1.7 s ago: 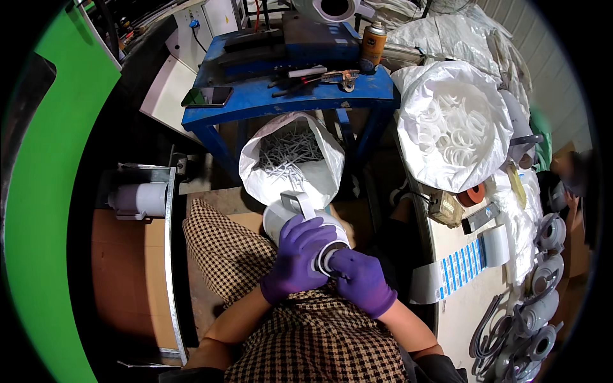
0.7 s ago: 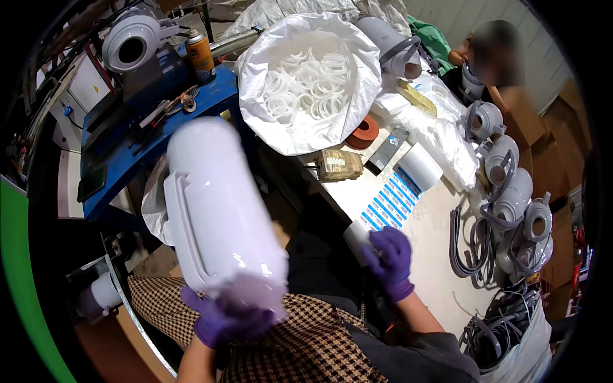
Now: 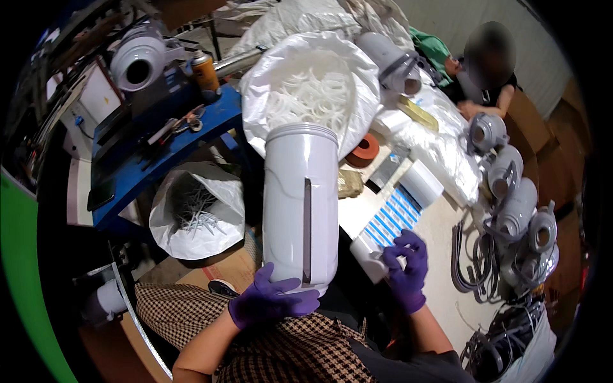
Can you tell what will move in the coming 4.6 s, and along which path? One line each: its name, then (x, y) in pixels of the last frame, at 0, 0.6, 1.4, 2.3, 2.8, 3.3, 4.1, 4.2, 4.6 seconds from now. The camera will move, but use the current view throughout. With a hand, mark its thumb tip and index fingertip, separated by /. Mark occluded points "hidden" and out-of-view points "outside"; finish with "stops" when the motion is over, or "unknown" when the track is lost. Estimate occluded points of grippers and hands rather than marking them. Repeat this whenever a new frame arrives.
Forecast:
white plastic thermos shell: (301, 209) (289, 210) (123, 221) (137, 45) (139, 59) stops
white plastic thermos shell: (140, 60) (140, 60) (147, 50) (216, 298) (230, 299) (175, 266) (223, 273) (240, 265) (208, 278)
gray curved plastic handle: hidden hidden hidden hidden hidden hidden (471, 112) (456, 91) (161, 125)
left hand: (292, 300)/(311, 304) (282, 294)/(307, 296) (130, 306)/(126, 282) (162, 85)/(171, 61) (227, 286)/(228, 272) (102, 203)/(103, 187) (166, 198)/(176, 192) (189, 184)/(197, 179) (118, 220)/(139, 201)
right hand: (387, 253)/(393, 250) (303, 145)/(309, 121) (162, 89)/(163, 68) (248, 283)/(256, 264) (301, 160)/(301, 149) (441, 226)/(435, 220) (488, 166)/(485, 156) (449, 159)/(458, 136) (232, 162)/(214, 167)

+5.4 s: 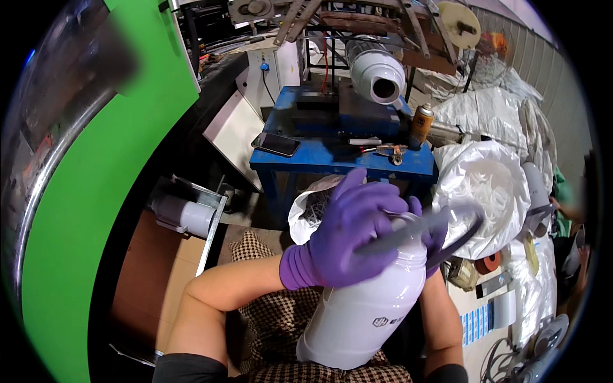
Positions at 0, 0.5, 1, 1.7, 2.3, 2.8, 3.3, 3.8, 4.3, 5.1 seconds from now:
white plastic thermos shell: (364, 297) (361, 289) (339, 288) (359, 291) (358, 288) (413, 276) hidden hidden hidden hidden
gray curved plastic handle: (465, 208) (381, 120) (374, 143) (389, 158) (382, 153) (509, 171) hidden hidden hidden hidden
left hand: (385, 241)/(397, 231) (315, 207)/(323, 221) (312, 178)/(343, 202) (334, 195)/(371, 202) (339, 186)/(375, 203) (325, 245)/(331, 239) (294, 247)/(294, 237) (183, 236)/(181, 232) (180, 218)/(181, 219) (166, 215)/(167, 215)
right hand: (447, 212)/(402, 191) (402, 222)/(371, 202) (436, 205)/(392, 186) (403, 224)/(400, 241) (393, 209)/(382, 208) (482, 244)/(484, 227) (544, 295)/(552, 287) (393, 263)/(384, 258) (378, 289)/(374, 285) (362, 299)/(360, 294)

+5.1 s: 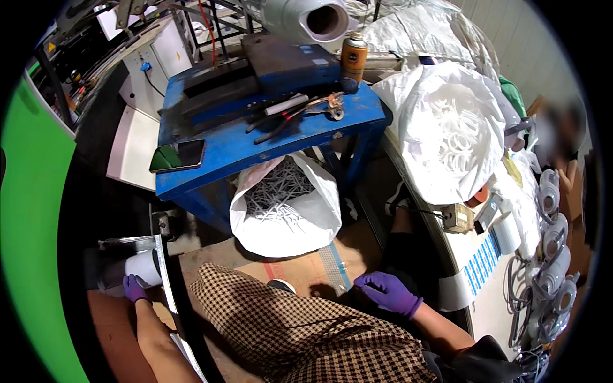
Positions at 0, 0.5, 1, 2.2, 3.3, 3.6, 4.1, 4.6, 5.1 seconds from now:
white plastic thermos shell: (134, 271) (147, 290) (158, 274) (368, 302) (344, 236) (358, 243) (341, 271) (347, 300) (333, 288)
translucent white plastic ring: hidden hidden hidden hidden hidden hidden (447, 155) (469, 198) (368, 297)
white plastic sprue: hidden hidden hidden (362, 312) (379, 280) (376, 281) hidden hidden hidden
left hand: (126, 273)/(127, 271) (127, 282)/(129, 287) (151, 297)/(142, 293) (369, 315)/(360, 282) (373, 285)/(390, 267) (376, 273)/(379, 256) (335, 281)/(309, 259) (354, 299)/(336, 273) (366, 301)/(367, 276)
right hand: (363, 289)/(358, 283) (359, 312)/(355, 302) (364, 308)/(356, 298) (406, 305)/(409, 290) (377, 299)/(376, 281) (359, 310)/(355, 285) (437, 162)/(442, 155) (453, 221)/(461, 218) (370, 306)/(364, 303)

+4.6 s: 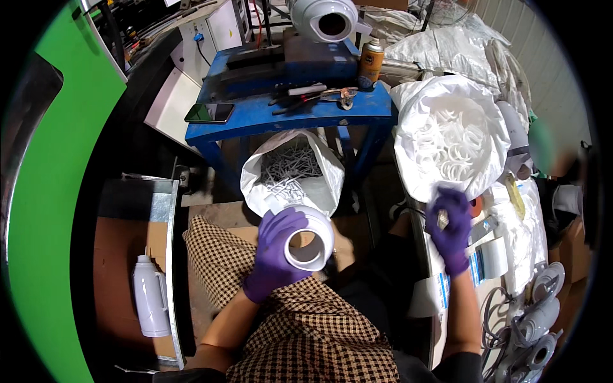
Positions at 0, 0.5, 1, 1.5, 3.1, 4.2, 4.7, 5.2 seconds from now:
white plastic thermos shell: (325, 17) (325, 17) (325, 17) (325, 17) (325, 17) (334, 281) (332, 270) (282, 230)
white plastic thermos shell: (305, 237) (297, 226) (317, 237) (410, 232) (341, 182) outside (350, 11) (350, 11)
translucent white plastic ring: (444, 191) (332, 260) (328, 266) hidden hidden hidden hidden hidden
small blue and white sticker: hidden hidden hidden (439, 279) (352, 127) hidden hidden hidden
left hand: (320, 258)/(306, 224) (331, 264)/(334, 238) (337, 278)/(333, 249) (340, 330)/(362, 339) (258, 244)/(249, 212) (338, 29)/(349, 18) (320, 268)/(350, 229) (255, 122)/(274, 119)
right hand: (426, 211)/(434, 209) (333, 270)/(327, 263) (320, 283)/(320, 273) (434, 283)/(443, 279) (396, 116)/(403, 87) (352, 285)/(371, 268) (430, 185)/(439, 165) (495, 271)/(498, 260)

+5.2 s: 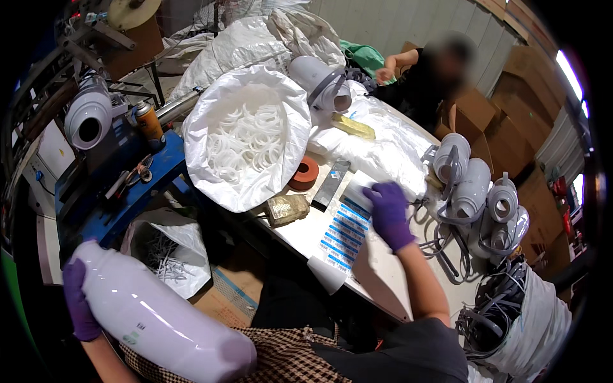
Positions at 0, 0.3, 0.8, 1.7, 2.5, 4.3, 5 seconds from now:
white plastic thermos shell: (158, 316) (202, 305) (199, 305) (175, 339) (160, 341) hidden (403, 125)
white plastic thermos shell: outside outside outside outside outside outside (158, 331)
gray curved plastic handle: hidden (418, 212) (193, 131) (267, 319) (92, 201) hidden hidden
left hand: (77, 259)/(90, 243) (148, 242)/(157, 236) (132, 228)/(163, 219) (187, 336)/(174, 327) (91, 251)/(120, 259) outside (158, 364)/(141, 350)
right hand: (372, 202)/(366, 192) (425, 245)/(425, 241) (238, 191)/(231, 177) (147, 262)/(125, 234) (139, 240)/(141, 265) (320, 170)/(317, 154) (249, 213)/(221, 215)

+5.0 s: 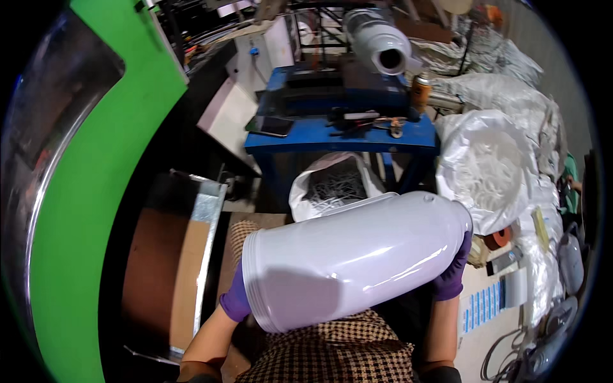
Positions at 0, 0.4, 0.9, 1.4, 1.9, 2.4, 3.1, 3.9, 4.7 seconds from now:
white plastic thermos shell: (354, 260) (390, 269) (376, 258) (378, 247) (367, 235) (386, 210) (373, 206) (412, 256) (474, 267)
translucent white plastic ring: hidden hidden hidden hidden hidden hidden (483, 182) (371, 281) hidden
white plastic sprue: hidden (379, 284) (381, 290) (371, 281) (376, 276) (366, 239) hidden hidden hidden
left hand: (273, 271)/(270, 248) (369, 312)/(372, 247) (378, 298)/(384, 267) (378, 285)/(379, 262) (378, 273)/(383, 249) (365, 236)/(360, 217) (351, 239)/(331, 205) (383, 297)/(381, 264) (367, 333)/(378, 313)
right hand: (467, 233)/(441, 215) (371, 296)/(399, 253) (365, 319)/(379, 289) (361, 299)/(361, 285) (373, 293)/(374, 277) (360, 268)/(359, 240) (478, 193)/(482, 192) (360, 289)/(365, 282) (461, 317)/(474, 312)

